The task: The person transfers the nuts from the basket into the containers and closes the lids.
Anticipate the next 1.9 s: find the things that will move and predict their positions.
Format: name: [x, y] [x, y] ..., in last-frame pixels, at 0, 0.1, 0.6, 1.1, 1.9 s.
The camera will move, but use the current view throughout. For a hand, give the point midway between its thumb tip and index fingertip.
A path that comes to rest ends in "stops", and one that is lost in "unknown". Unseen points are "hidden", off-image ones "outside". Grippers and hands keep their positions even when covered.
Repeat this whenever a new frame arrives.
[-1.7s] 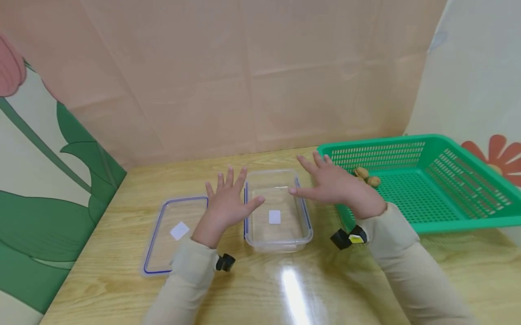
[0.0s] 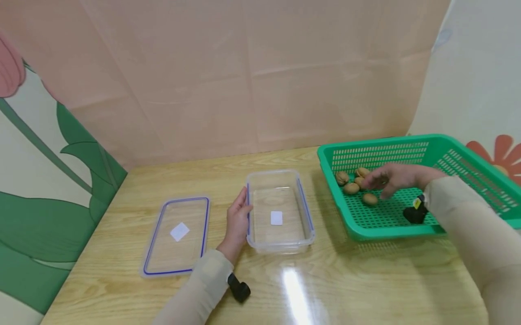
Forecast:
brown walnut: [370, 199] [370, 199] [370, 199] [369, 198] [365, 173]

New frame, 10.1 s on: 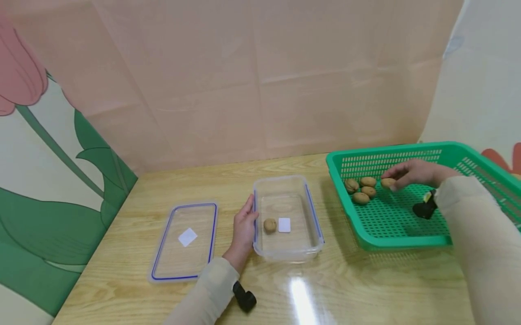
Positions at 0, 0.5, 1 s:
brown walnut: [388, 183] [385, 179] [374, 176]
right hand: [397, 184] [395, 179] [384, 175]

